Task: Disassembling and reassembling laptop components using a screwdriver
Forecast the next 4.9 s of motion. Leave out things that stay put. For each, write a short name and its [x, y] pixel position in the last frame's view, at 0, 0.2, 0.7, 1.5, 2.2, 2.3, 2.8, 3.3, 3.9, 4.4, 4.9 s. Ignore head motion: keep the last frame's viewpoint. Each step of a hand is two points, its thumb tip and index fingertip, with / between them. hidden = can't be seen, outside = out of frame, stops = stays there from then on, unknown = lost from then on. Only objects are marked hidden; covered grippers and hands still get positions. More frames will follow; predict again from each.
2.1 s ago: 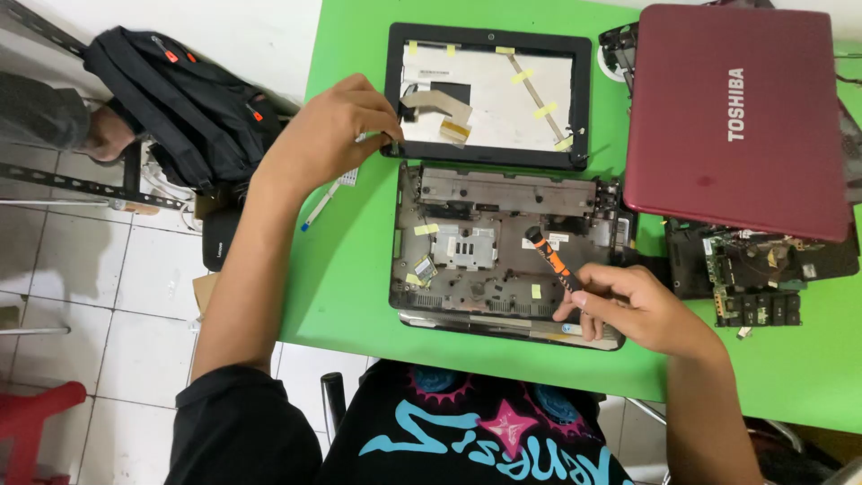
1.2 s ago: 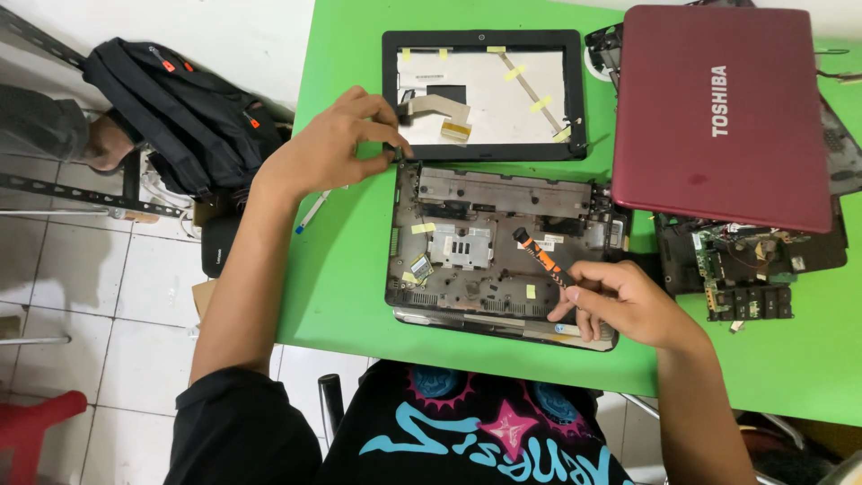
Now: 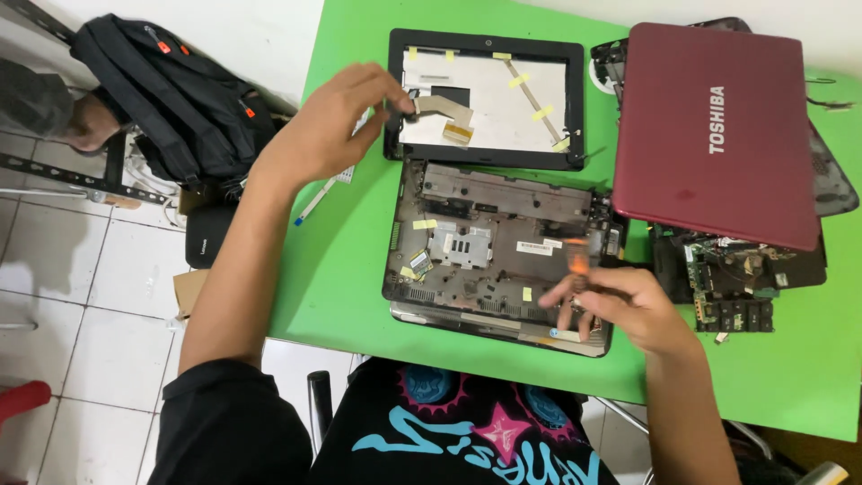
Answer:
orange and black screwdriver: [578, 264] [631, 269] [586, 226] [650, 213] [658, 212] [685, 220] [721, 214] [728, 214] [730, 211] [727, 210] [712, 208]
black laptop bottom case: [498, 242] [498, 242] [502, 242] [503, 247] [502, 243] [506, 244] [493, 242] [481, 247] [484, 219] [436, 196] [436, 196]
left hand: [386, 117]/[402, 110] [410, 138]/[447, 143] [421, 292]/[404, 245] [484, 218]/[475, 199] [513, 182]/[515, 164] [511, 186]/[513, 169] [505, 192]/[499, 179] [487, 326]/[512, 283] [541, 138]/[554, 143] [540, 152]/[540, 127] [500, 177]/[499, 149]
right hand: [580, 296]/[557, 294] [606, 289]/[585, 272] [573, 260]/[546, 247] [599, 233]/[592, 213] [611, 225]/[606, 218] [639, 226]/[633, 220] [676, 221]/[666, 216] [688, 222]/[675, 217] [686, 223]/[670, 221] [682, 224]/[669, 221] [666, 223]/[655, 220]

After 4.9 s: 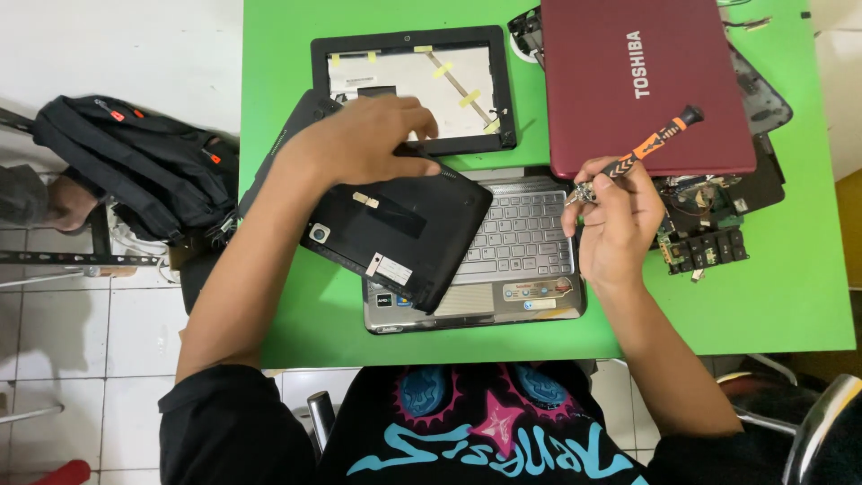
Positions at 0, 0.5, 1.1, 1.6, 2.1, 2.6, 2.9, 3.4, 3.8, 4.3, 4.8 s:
orange and black screwdriver: [637, 154] [629, 156] [623, 156] [628, 154] [551, 210] [503, 194] [548, 80] [549, 103] [547, 110] [532, 91] [536, 81]
black laptop bottom case: [370, 205] [370, 205] [370, 205] [370, 205] [386, 192] [374, 151] [390, 82] [411, 80] [414, 81] [396, 69] [395, 55]
left hand: [435, 170]/[430, 144] [514, 140]/[508, 141] [509, 130]/[511, 97] [501, 116]/[489, 91] [364, 193]/[300, 107] [276, 101]/[277, 118] [237, 74]/[278, 68] [329, 151]/[333, 151] [348, 152]/[324, 98] [347, 132]/[331, 115] [344, 123]/[317, 97]
right hand: [599, 179]/[590, 178] [593, 181]/[584, 178] [586, 181]/[578, 178] [590, 180]/[582, 178] [530, 227]/[528, 226] [487, 202]/[493, 181] [517, 90]/[534, 94] [525, 96]/[528, 111] [521, 105]/[524, 119] [506, 82]/[507, 99] [505, 73]/[510, 94]

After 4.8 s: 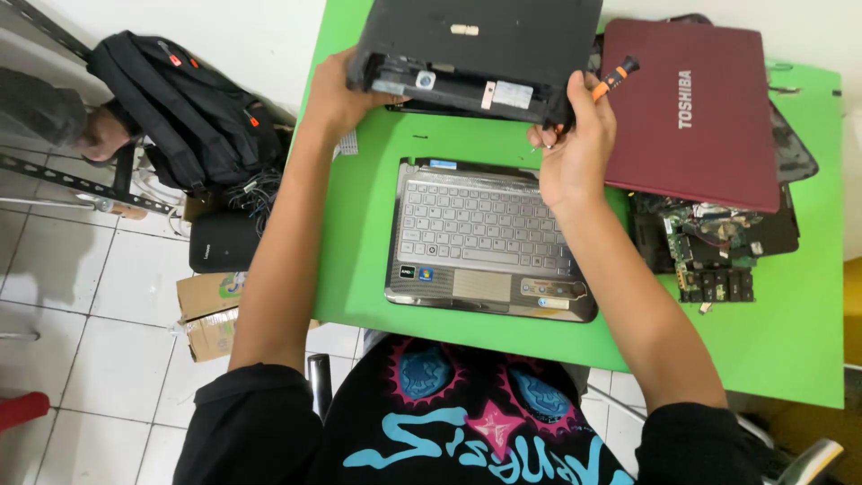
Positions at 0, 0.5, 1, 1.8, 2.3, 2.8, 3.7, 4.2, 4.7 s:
orange and black screwdriver: [599, 90] [594, 92] [598, 46] [571, 177] [598, 220] [595, 225] [659, 166] [580, 190] [579, 186]
small dark plastic piece: [420, 136] [420, 136] [420, 136] [417, 139] [546, 196] [542, 210] hidden hidden hidden
left hand: [404, 101]/[385, 73] [406, 78]/[371, 76] [353, 70]/[344, 34] [403, 131]/[405, 135] [532, 192]/[538, 189] [535, 200]/[544, 196] [502, 196]/[497, 196] [489, 205]/[492, 191] [363, 153]/[342, 150]
right hand: [573, 78]/[572, 98] [574, 75]/[575, 90] [568, 39]/[582, 67] [557, 168]/[551, 167] [550, 210]/[554, 187] [547, 217]/[550, 208] [625, 161]/[617, 140] [551, 184]/[539, 176] [551, 185]/[541, 176]

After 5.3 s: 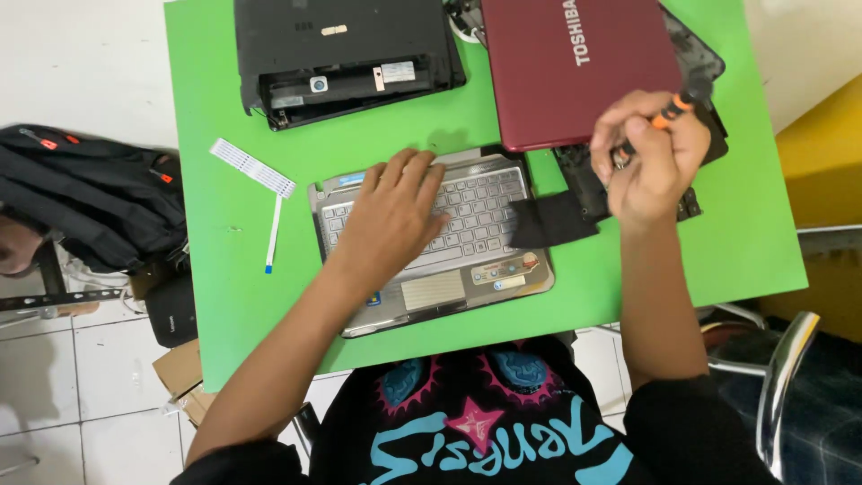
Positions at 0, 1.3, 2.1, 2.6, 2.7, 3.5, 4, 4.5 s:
orange and black screwdriver: [660, 123] [739, 124] [627, 141] [582, 155] [583, 156] [520, 183] [595, 156] [608, 153]
silver laptop keyboard panel: [431, 238] [409, 236] [419, 232] [411, 231] [416, 232] [413, 240] [421, 234] [401, 211]
left hand: [447, 216]/[434, 167] [421, 186]/[387, 165] [432, 187]/[427, 160] [482, 295]/[479, 215] [478, 308]/[481, 217] [456, 210]/[459, 196] [477, 314]/[488, 214] [459, 263]/[478, 255]
right hand: [626, 117]/[606, 120] [780, 103]/[702, 90] [616, 139]/[576, 136] [567, 144]/[538, 148] [567, 142]/[538, 146] [512, 174]/[494, 178] [600, 130]/[571, 147] [617, 126]/[583, 148]

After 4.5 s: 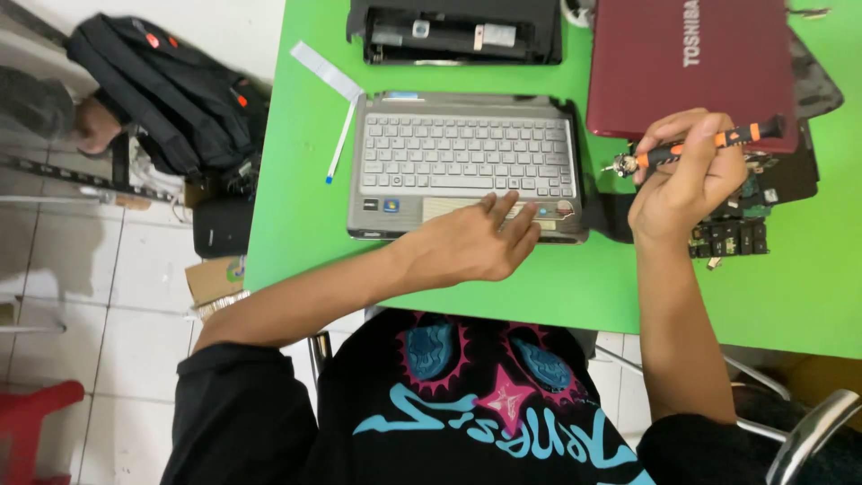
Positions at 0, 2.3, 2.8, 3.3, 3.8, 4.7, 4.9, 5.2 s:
orange and black screwdriver: [694, 145] [603, 163] [602, 177] stops
silver laptop keyboard panel: [466, 167] hidden hidden hidden [431, 23] [438, 17] stops
black cloth: [612, 216] [612, 216] [578, 207] [523, 149] [547, 101] [497, 109] [489, 128] [469, 146]
wide white ribbon cable: [326, 71] [326, 71] [326, 71] [326, 71] [326, 71] [326, 71] [326, 95] [333, 131]
narrow white ribbon cable with blue tips: [342, 140] [342, 140] [342, 140] [342, 140] [342, 140] [342, 140] [342, 140] [324, 146]
right hand: [710, 121]/[665, 142] [596, 197]/[615, 148] [564, 216]/[588, 197] [538, 166]/[519, 140] [543, 125]/[547, 105] [528, 136]/[511, 96] [499, 158]/[485, 128] [498, 166]/[475, 142]

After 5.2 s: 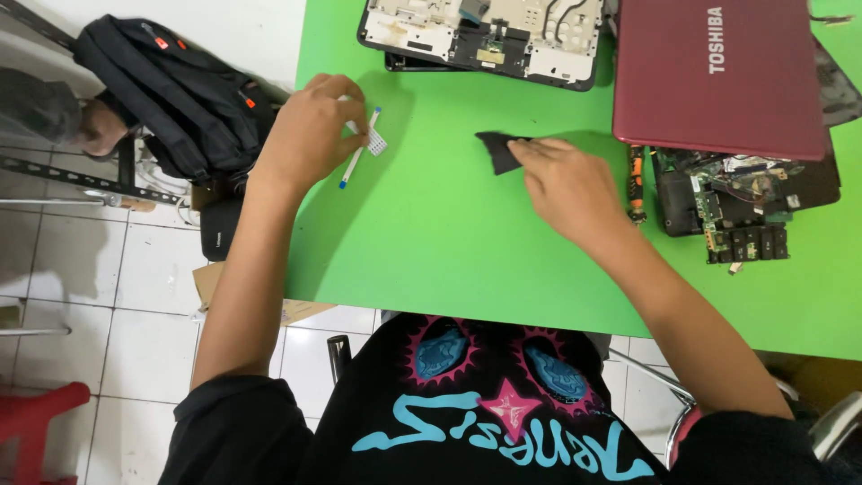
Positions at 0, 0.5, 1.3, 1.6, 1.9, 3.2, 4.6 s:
black cloth: [512, 152] [523, 150] [546, 121] [393, 245] [565, 164] [403, 80] [337, 126]
wide white ribbon cable: [366, 135] [376, 134] [354, 176] [393, 110] [441, 64] [490, 138] [490, 138]
narrow white ribbon cable with blue tips: [358, 150] [380, 127] [390, 143] [422, 64] [476, 18] [494, 133] [494, 133]
left hand: [366, 142]/[365, 129] [374, 142]/[372, 130] [386, 148]/[381, 140] [419, 70]/[414, 67] [467, 23]/[469, 21] [503, 357]/[514, 352] [523, 368]/[531, 358]
right hand: [535, 171]/[511, 147] [543, 171]/[517, 150] [563, 146]/[552, 113] [430, 256]/[384, 237] [566, 192]/[555, 173] [413, 111]/[410, 113] [330, 141]/[323, 138]

